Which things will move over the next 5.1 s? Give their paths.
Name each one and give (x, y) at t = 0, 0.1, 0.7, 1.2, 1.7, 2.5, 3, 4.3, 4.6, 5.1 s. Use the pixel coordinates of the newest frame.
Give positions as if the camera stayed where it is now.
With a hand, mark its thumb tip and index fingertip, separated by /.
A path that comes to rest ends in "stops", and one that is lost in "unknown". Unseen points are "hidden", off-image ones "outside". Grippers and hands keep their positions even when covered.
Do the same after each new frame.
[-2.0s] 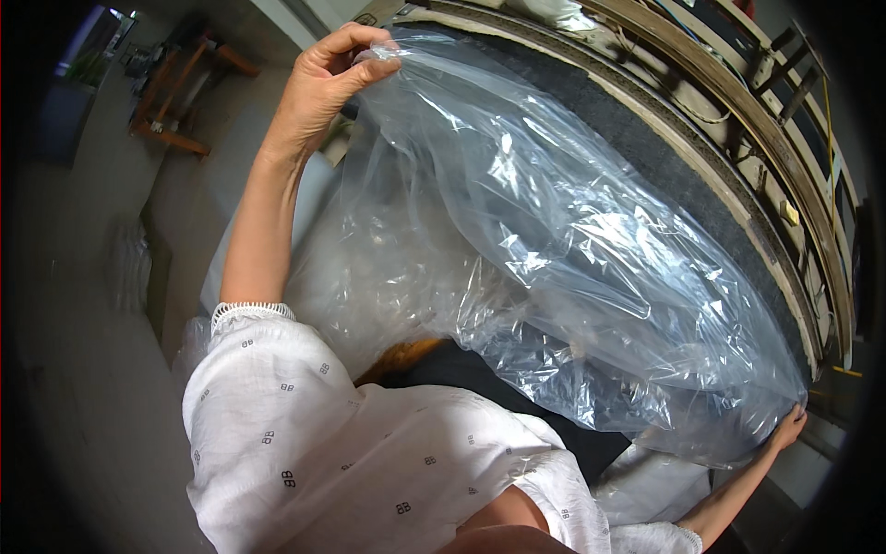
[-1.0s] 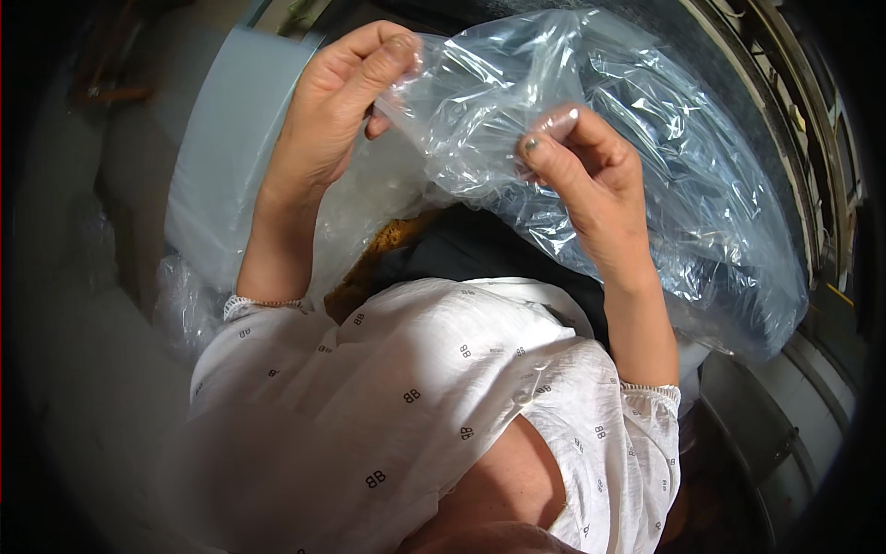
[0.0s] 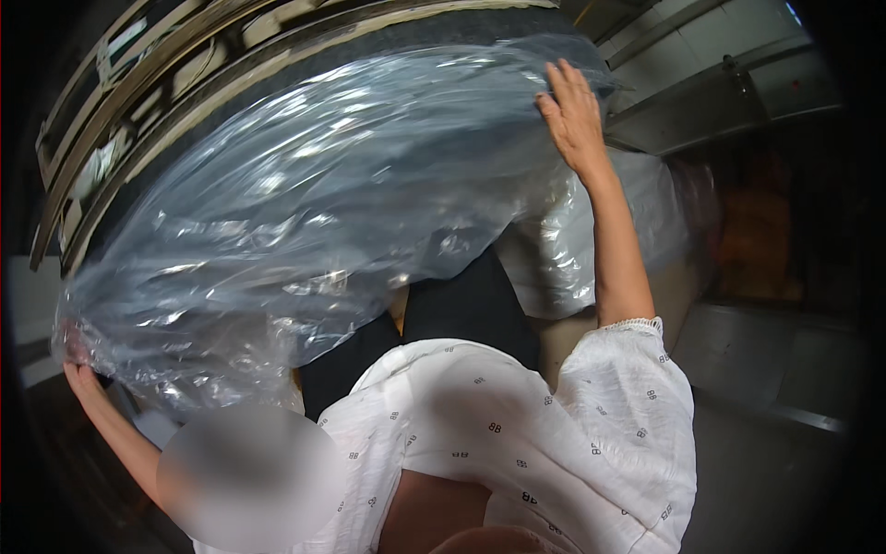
clear plastic sheet: (318, 215) (328, 199) (397, 180) (321, 218) (309, 220) (347, 208) (345, 193) (333, 188) (305, 188) (330, 182)
left hand: (69, 321)/(72, 310) (63, 310)/(61, 303) (231, 147)/(225, 148) (132, 225)/(129, 230) (132, 211)/(131, 214) (137, 230)/(137, 235) (140, 235)/(138, 239) (87, 308)/(91, 295) (102, 229)/(108, 223) (120, 211)/(123, 212)
right hand: (541, 99)/(551, 69) (526, 111)/(530, 76) (561, 59)/(577, 43) (519, 73)/(520, 46) (494, 188)/(488, 186) (582, 107)/(577, 96) (507, 60)/(518, 58) outside outside (513, 7)/(515, 3)

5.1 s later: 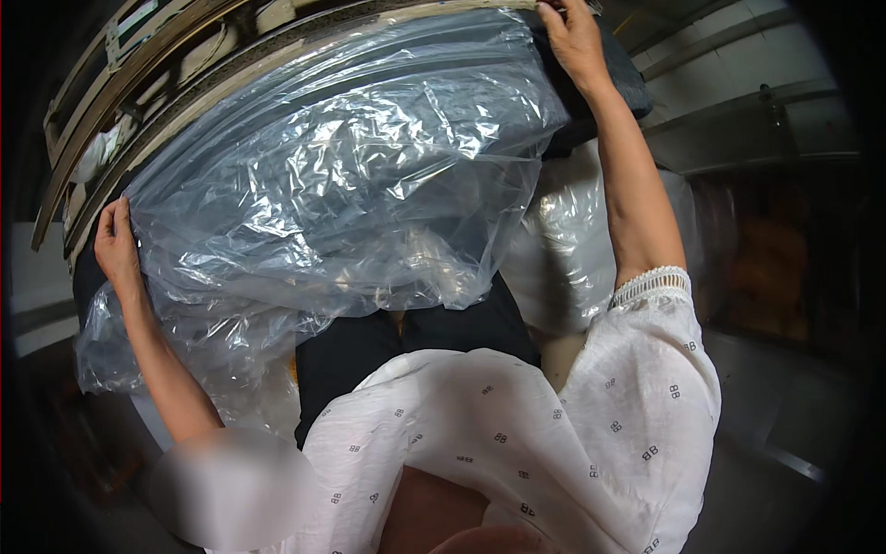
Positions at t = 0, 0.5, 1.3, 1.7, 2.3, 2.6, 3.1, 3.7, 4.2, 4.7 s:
clear plastic sheet: (332, 187) (333, 192) (332, 191) (336, 189) (322, 177) (320, 146) (316, 167) (322, 182) (309, 174) (337, 217)
left hand: (119, 202)/(123, 202) (123, 214)/(125, 215) (118, 242)/(119, 235) (113, 255)/(113, 249) (103, 298)/(106, 292) (75, 281)/(77, 269) (100, 179)/(104, 176) (95, 192)/(96, 197) (81, 218)/(90, 214) (111, 333)/(114, 324)
right hand: (545, 9)/(548, 5) (527, 87)/(539, 67) (509, 58)/(502, 36) (495, 20)/(502, 11) outside outside outside outside (485, 2)/(504, 6) (553, 57)/(553, 43)

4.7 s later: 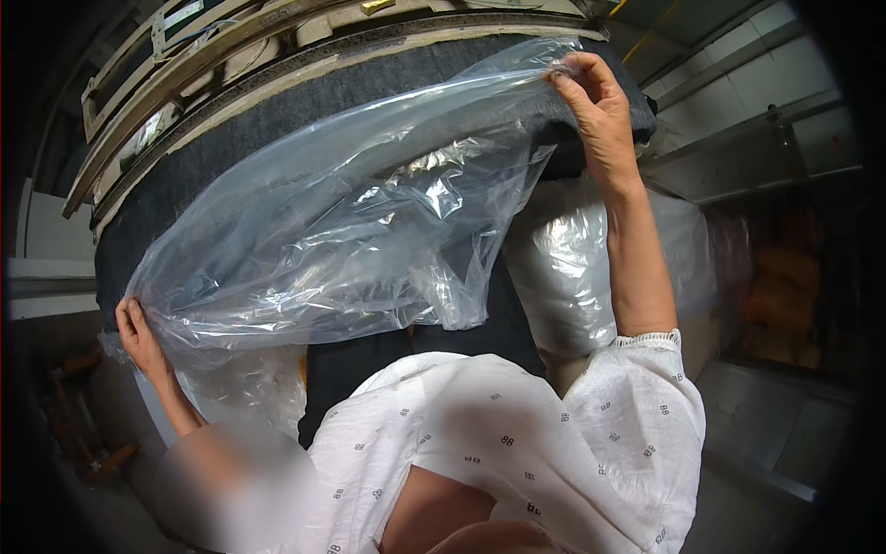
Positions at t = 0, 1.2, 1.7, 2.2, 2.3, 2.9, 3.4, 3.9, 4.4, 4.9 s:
clear plastic sheet: (360, 222) (278, 249) (263, 454) (270, 405) stops
clear plastic sheet: hidden hidden hidden hidden hidden hidden (583, 251) (585, 248) (652, 272) (615, 185)
left hand: (129, 306)/(133, 299) (272, 363)/(278, 375) outside (208, 491)/(198, 487) (230, 386)/(211, 371) (316, 429)/(313, 419) (242, 350)/(242, 367) (322, 255)/(305, 268) (581, 244)/(587, 205) (380, 125)/(390, 115)
right hand: (560, 79)/(559, 67) (308, 283)/(296, 268) (215, 255)/(198, 239) (450, 79)/(441, 60) (452, 78)/(442, 61) (652, 210)/(656, 201) (610, 187)/(607, 187) (604, 265)/(604, 262) (619, 218)/(619, 207) outside

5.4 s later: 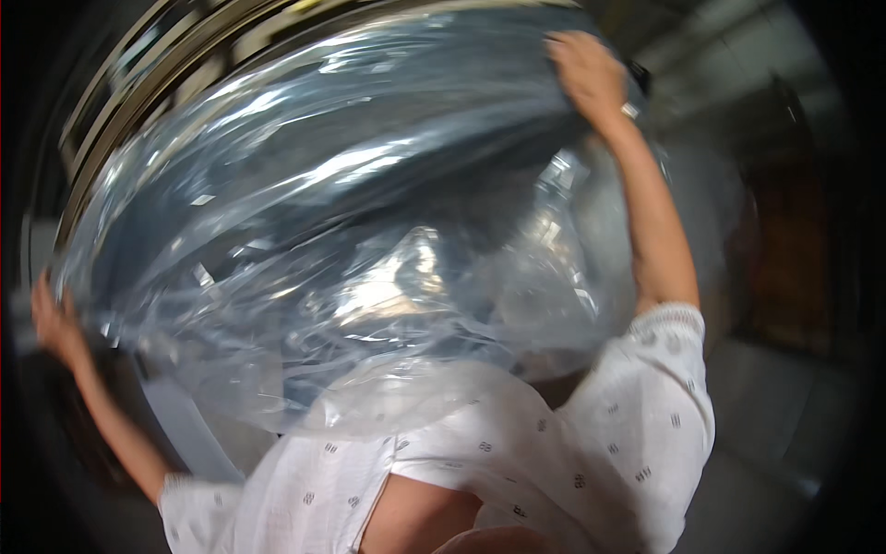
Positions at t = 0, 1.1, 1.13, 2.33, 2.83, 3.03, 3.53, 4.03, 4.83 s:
clear plastic sheet: (374, 222) (245, 264) (228, 280) (145, 490) stops
clear plastic sheet: hidden hidden hidden (206, 467) (207, 463) (194, 465) (466, 223) (510, 377) (260, 324)
left hand: (63, 281)/(53, 266) (117, 290)/(102, 288) (106, 300)/(95, 298) (233, 442)/(229, 433) (192, 447)/(185, 439) (257, 476)/(252, 468) (123, 365)/(106, 317) (410, 177)/(416, 170) (84, 340)/(81, 331)
right hand: (559, 54)/(559, 38) (546, 15)/(555, 3) (528, 7)/outside (168, 405)/(172, 367) (172, 490)/(188, 471) (148, 433)/(154, 402) (798, 362)/(800, 344) (721, 351)/(750, 302) (543, 64)/(563, 82)

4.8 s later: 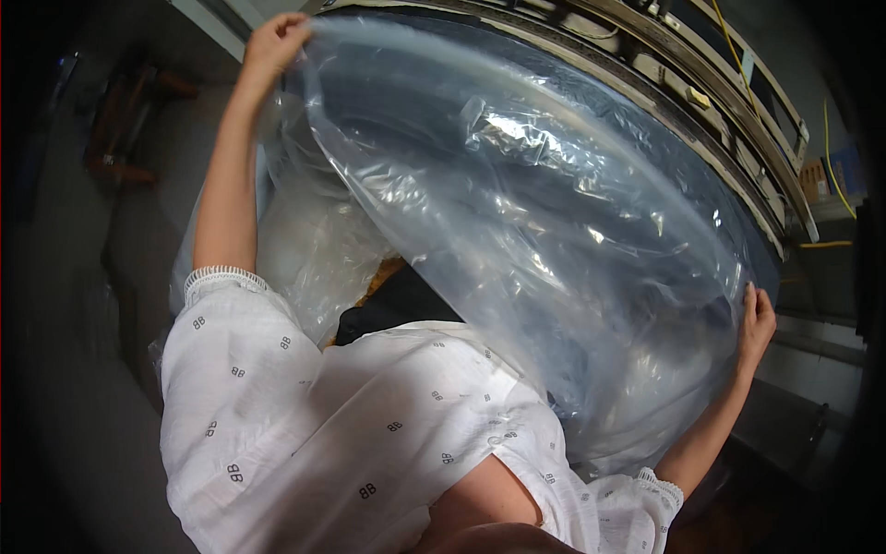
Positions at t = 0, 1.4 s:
clear plastic sheet: (540, 235) (512, 256)
left hand: (301, 26)/(301, 18) (405, 132)/(406, 105)

